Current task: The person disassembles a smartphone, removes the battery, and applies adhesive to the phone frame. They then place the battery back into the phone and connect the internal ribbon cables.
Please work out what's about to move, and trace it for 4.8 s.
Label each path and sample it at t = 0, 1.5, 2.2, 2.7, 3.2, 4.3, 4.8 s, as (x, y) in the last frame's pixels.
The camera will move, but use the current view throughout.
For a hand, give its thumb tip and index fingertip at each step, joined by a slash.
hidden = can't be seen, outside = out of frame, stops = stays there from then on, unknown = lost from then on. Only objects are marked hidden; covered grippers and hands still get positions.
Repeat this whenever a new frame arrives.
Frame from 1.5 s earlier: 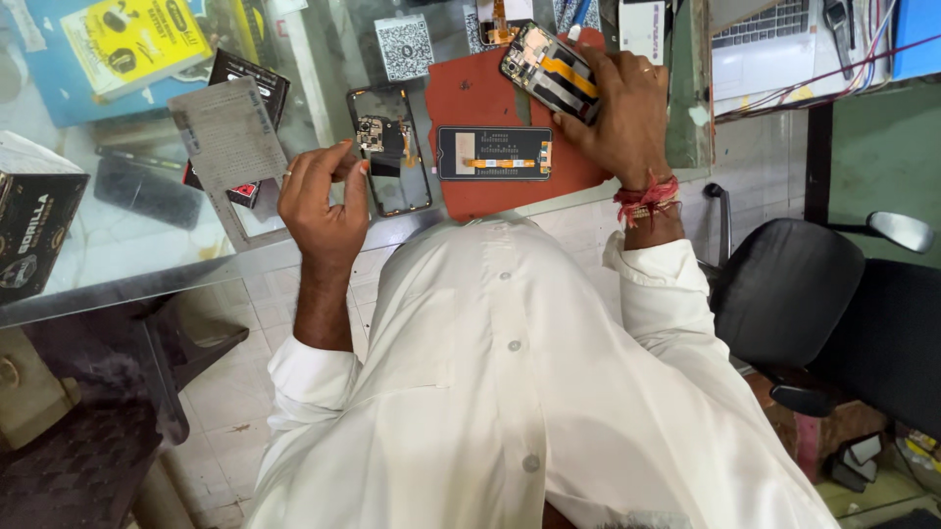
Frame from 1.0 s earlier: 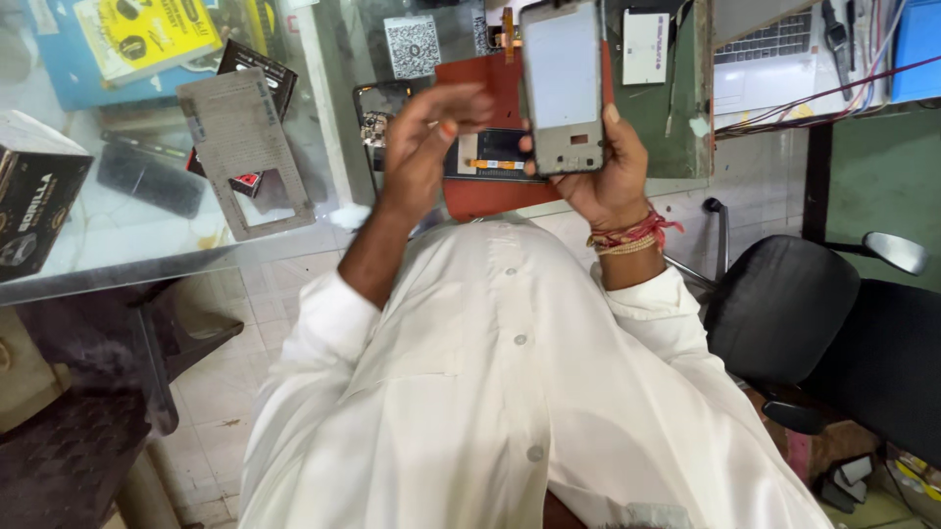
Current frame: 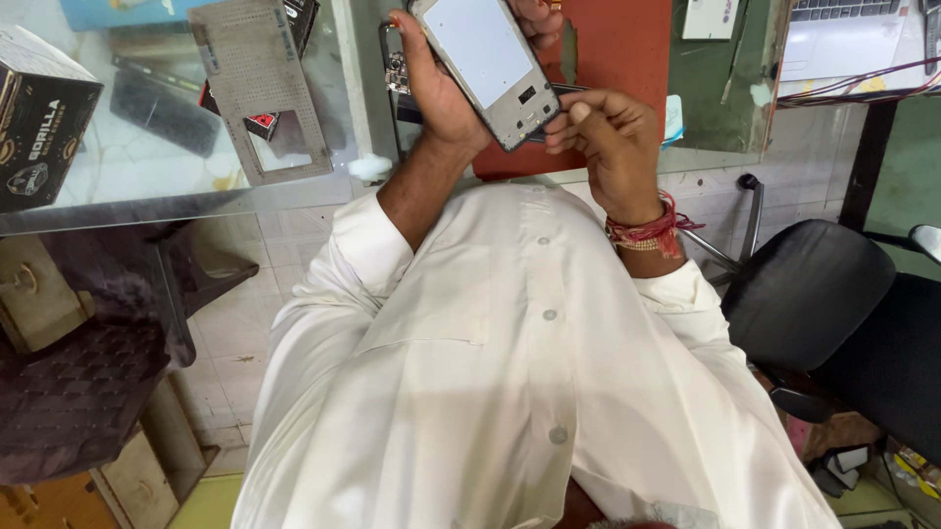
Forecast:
smartphone mid-frame with pale panel: (485, 62) (508, 78) (353, 111) (491, 113) (527, 120) (540, 124) (534, 129)
dark precision screwdriver: hidden hidden hidden hidden (579, 100) (559, 174) (565, 227)
left hand: (386, 21)/(521, 13) (429, 5)/outside (260, 92)/(358, 38) (414, 42)/(522, 23) (473, 43)/(548, 28) (489, 44)/(578, 50) (492, 60)/(570, 70)
right hand: (583, 105)/(564, 101) (597, 84)/(581, 108) outside outside (552, 81)/(569, 66) (534, 167)/(539, 153) (532, 232)/(542, 223)

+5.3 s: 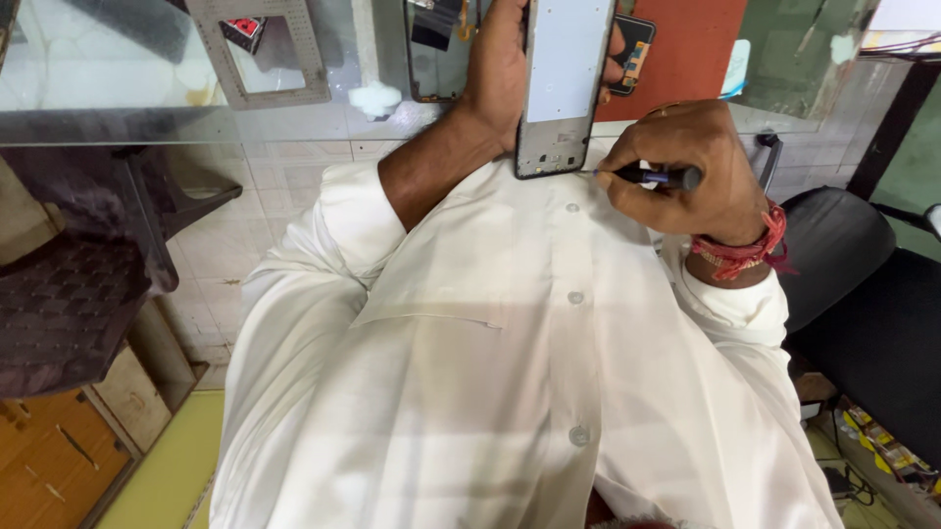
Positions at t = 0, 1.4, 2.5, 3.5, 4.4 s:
smartphone mid-frame with pale panel: (563, 73) (244, 15) (505, 65) (692, 112) outside
left hand: outside/(607, 15) (67, 30)/outside outside outside/(779, 26) outside
right hand: (607, 179)/(618, 170) outside (718, 56)/(725, 61) (656, 213)/(657, 209) outside

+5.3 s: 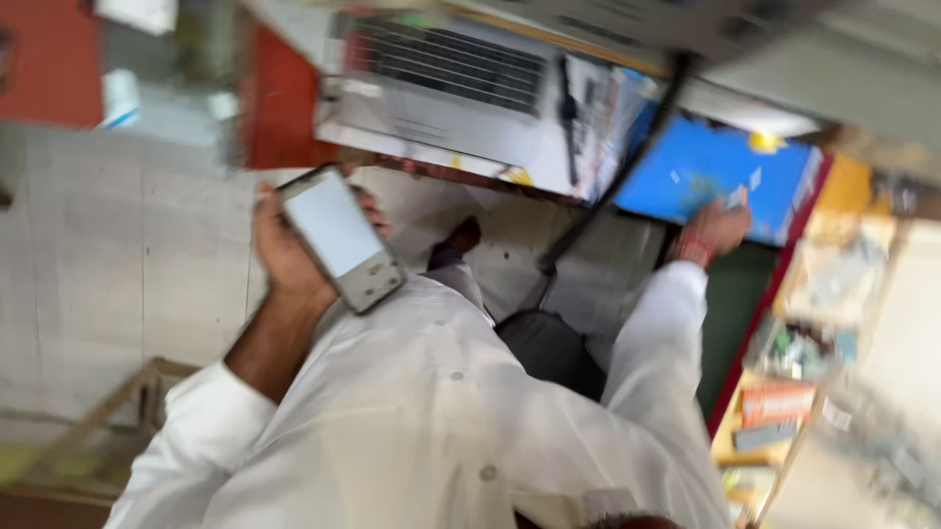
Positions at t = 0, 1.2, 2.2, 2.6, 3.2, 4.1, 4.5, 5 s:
smartphone mid-frame with pale panel: (340, 238) (186, 262) (34, 144) outside outside (58, 166) (121, 158) (86, 142)
yellow adhesive tube: hidden (285, 239) (122, 143) (161, 154) (186, 132) (214, 130) (164, 113) (96, 110)
left hand: (260, 186)/(354, 169) (189, 239)/(200, 226) (24, 74)/(66, 78) (2, 41)/outside (75, 42)/(76, 39) (32, 98)/(93, 79) (11, 88)/(110, 59) outside/(47, 46)
right hand: (722, 190)/(747, 191) (290, 246)/(272, 225) (175, 190)/(175, 176) (179, 197)/(184, 185) (202, 173)/(212, 168) (203, 140)/(218, 130) (170, 122)/(180, 110) (108, 122)/(127, 112)

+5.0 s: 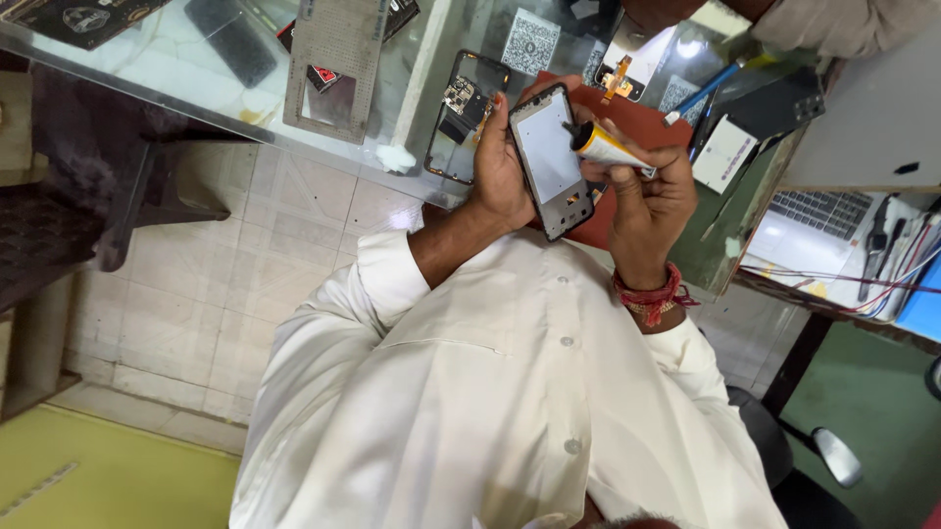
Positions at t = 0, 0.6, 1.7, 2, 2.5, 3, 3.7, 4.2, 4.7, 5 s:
smartphone mid-frame with pale panel: (551, 162) (553, 168) (556, 169) (556, 170) (558, 169) (559, 169) (560, 171) (561, 176) stops
yellow adhesive tube: (607, 150) (558, 148) (560, 146) (562, 146) (564, 144) (566, 142) (576, 138) (572, 147) stops
left hand: (495, 90)/(572, 81) (494, 95)/(583, 90) (499, 96)/(587, 92) (499, 98)/(588, 93) (503, 97)/(589, 92) (502, 97)/(589, 93) (504, 97)/(589, 93) (502, 95)/(600, 100) (512, 99)/(602, 105) (516, 100)/(604, 106)
right hand: (620, 165)/(630, 158) (588, 157)/(582, 140) (590, 154)/(582, 143) (594, 155)/(582, 141) (599, 157)/(587, 140) (605, 168)/(590, 139) (613, 171)/(597, 138) (605, 167)/(596, 144) (601, 165)/(590, 144) (599, 162)/(590, 146)

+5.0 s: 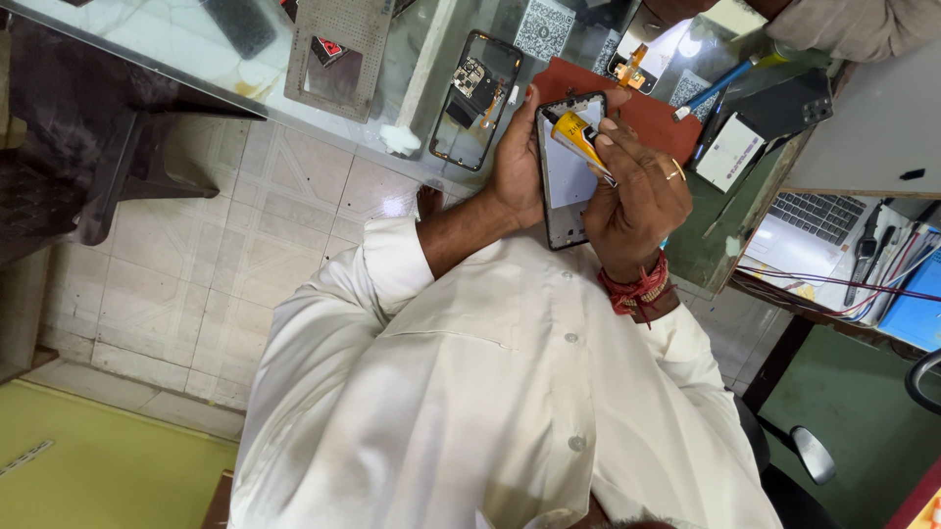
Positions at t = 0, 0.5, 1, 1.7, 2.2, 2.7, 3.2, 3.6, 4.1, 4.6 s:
smartphone mid-frame with pale panel: (572, 170) (572, 170) (573, 170) (573, 167) (571, 161) (567, 148) (562, 135) (560, 125) (557, 111) (555, 95)
yellow adhesive tube: (579, 141) (576, 145) (572, 150) (570, 160) (569, 170) (566, 174) (564, 179) (564, 187) stops
left hand: (528, 85)/(619, 97) (529, 83)/(622, 99) (529, 81)/(623, 97) (525, 79)/(623, 93) (522, 74)/(617, 85) (513, 62)/(615, 68) (501, 50)/(607, 53) (496, 42)/(607, 39) (493, 33)/(599, 32) (492, 21)/(593, 22)
right hand: (613, 155)/(605, 137) (608, 158)/(601, 143) (606, 171)/(592, 148) (605, 181)/(590, 159) (605, 190)/(589, 168) (608, 196)/(588, 174) (604, 200)/(585, 181) (600, 198)/(584, 186) (600, 201)/(584, 194) (606, 207)/(586, 193)

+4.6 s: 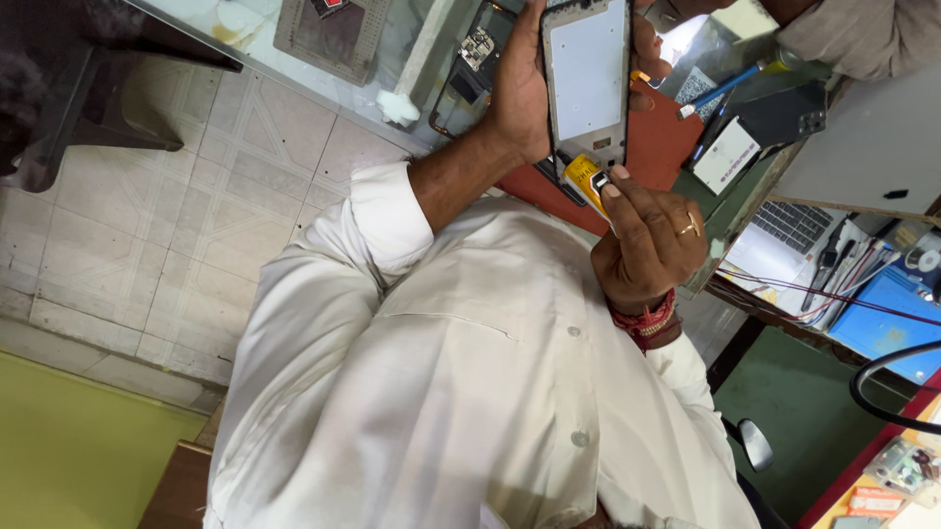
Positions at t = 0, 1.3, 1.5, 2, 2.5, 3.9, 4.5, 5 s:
smartphone mid-frame with pale panel: (588, 82) (588, 75) (593, 80) (623, 102) (621, 101) (614, 99) (603, 102) (601, 117)
yellow adhesive tube: (588, 184) (584, 189) (577, 189) (574, 190) (576, 188) (590, 194) (589, 192) (687, 114)
left hand: outside/(639, 9) outside/(636, 11) outside/(660, 27) (665, 12)/(701, 78) (669, 15)/(694, 85) (660, 12)/(683, 79) (648, 11)/(671, 76) (567, 18)/(659, 41)
right hand: (628, 204)/(613, 187) (622, 210)/(606, 194) (616, 205)/(600, 193) (609, 197)/(594, 188) (614, 192)/(599, 188) (629, 204)/(609, 195) (621, 206)/(609, 193) (691, 136)/(715, 117)

